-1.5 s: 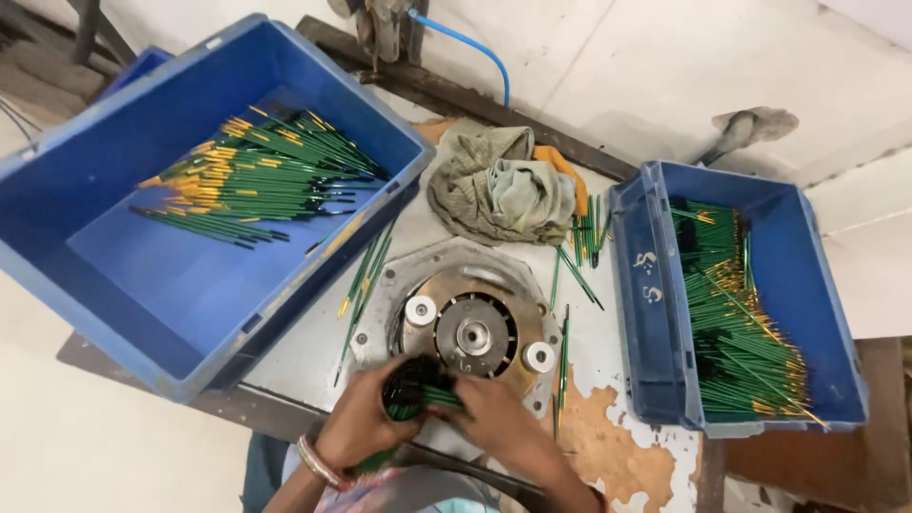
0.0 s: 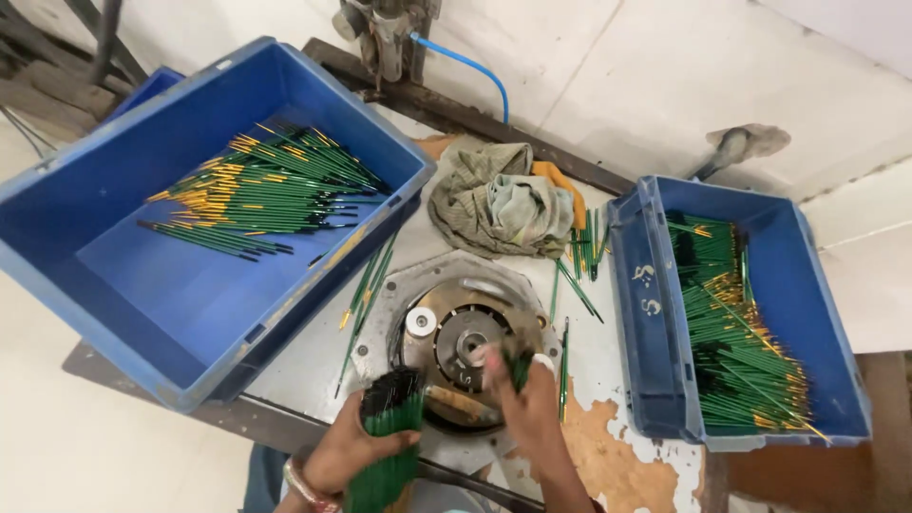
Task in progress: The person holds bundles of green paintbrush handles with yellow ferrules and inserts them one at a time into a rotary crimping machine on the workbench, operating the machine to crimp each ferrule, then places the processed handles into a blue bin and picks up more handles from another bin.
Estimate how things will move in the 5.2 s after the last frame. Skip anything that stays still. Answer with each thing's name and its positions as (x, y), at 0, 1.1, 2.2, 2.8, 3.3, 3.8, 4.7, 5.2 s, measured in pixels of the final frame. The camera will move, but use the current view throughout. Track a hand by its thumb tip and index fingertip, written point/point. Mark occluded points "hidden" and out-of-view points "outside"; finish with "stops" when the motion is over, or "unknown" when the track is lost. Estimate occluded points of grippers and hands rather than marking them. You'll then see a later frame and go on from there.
large bundle of green paintbrush handles: (386, 445) (384, 430) (374, 433) (386, 422) (378, 434) (378, 435) (376, 433) (400, 425)
small bunch of green paintbrush handles: (516, 365) (542, 371) (481, 344) (535, 360) (490, 353) (480, 353) (482, 356) (442, 421)
left hand: (414, 431)/(408, 391) (425, 426)/(424, 388) (393, 418)/(389, 392) (419, 421)/(420, 393) (405, 423)/(392, 387) (403, 415)/(399, 391) (395, 423)/(389, 394) (426, 439)/(424, 395)
right hand: (481, 361)/(479, 355) (485, 381)/(490, 374) (488, 365)/(490, 339) (501, 378)/(500, 371) (475, 365)/(475, 356) (493, 367)/(499, 349) (490, 374)/(492, 343) (435, 424)/(451, 412)

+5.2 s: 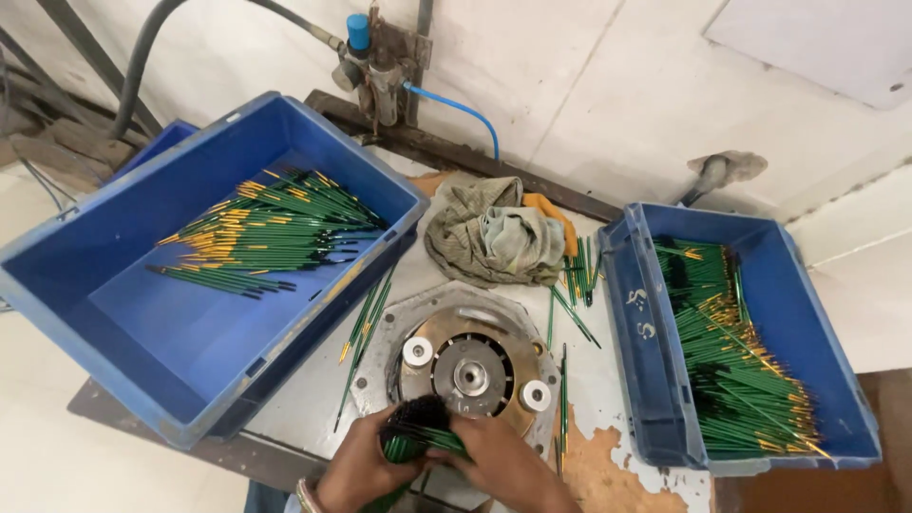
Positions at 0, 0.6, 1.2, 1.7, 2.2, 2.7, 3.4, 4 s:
large bundle of green paintbrush handles: (402, 445) (370, 448) (379, 435) (399, 434) (378, 438) (396, 434) (397, 430) (380, 433)
small bunch of green paintbrush handles: (443, 439) (476, 369) (476, 377) (439, 432) (476, 362) (487, 420) (464, 404) (479, 368)
left hand: (429, 458)/(426, 414) (390, 455)/(388, 429) (401, 435)/(392, 405) (425, 462)/(424, 406) (392, 446)/(378, 428) (424, 455)/(420, 415) (424, 451)/(414, 412) (395, 444)/(395, 427)
right hand: (437, 441)/(453, 429) (470, 380)/(472, 365) (486, 392)/(487, 360) (448, 427)/(458, 396) (486, 384)/(490, 353) (454, 423)/(468, 407) (461, 404)/(470, 376) (489, 382)/(490, 354)

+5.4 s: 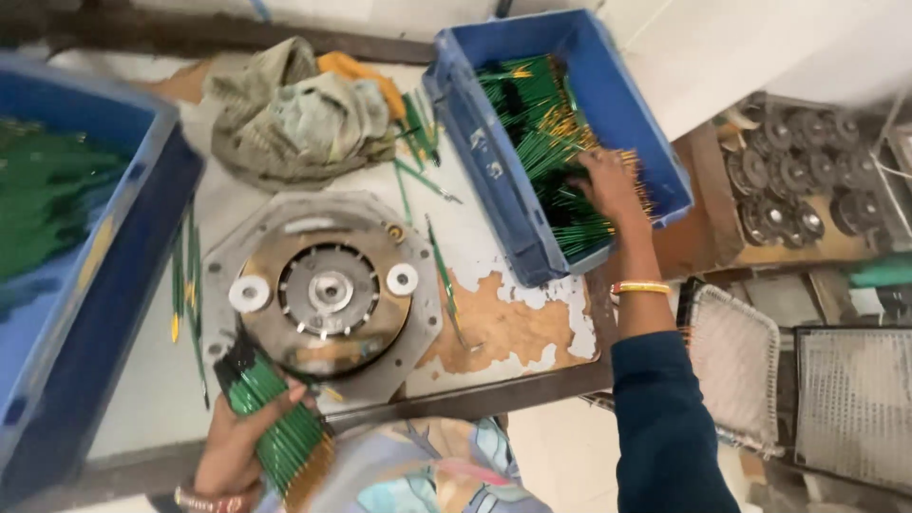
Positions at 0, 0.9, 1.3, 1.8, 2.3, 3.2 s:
large bundle of green paintbrush handles: (274, 420) (240, 494) (243, 464) (287, 454) (281, 448) (273, 411)
single green paintbrush handle: hidden hidden (357, 283) (371, 294) (351, 298) (413, 260)
left hand: (295, 398)/(288, 383) (240, 456)/(225, 441) (244, 432)/(238, 421) (291, 421)/(287, 405) (311, 426)/(290, 386) (288, 381)/(276, 369)
right hand: (578, 179)/(581, 160) (242, 341)/(233, 317) (352, 250)/(355, 248) (377, 276)/(378, 277) (353, 295)/(346, 293) (412, 279)/(410, 271)

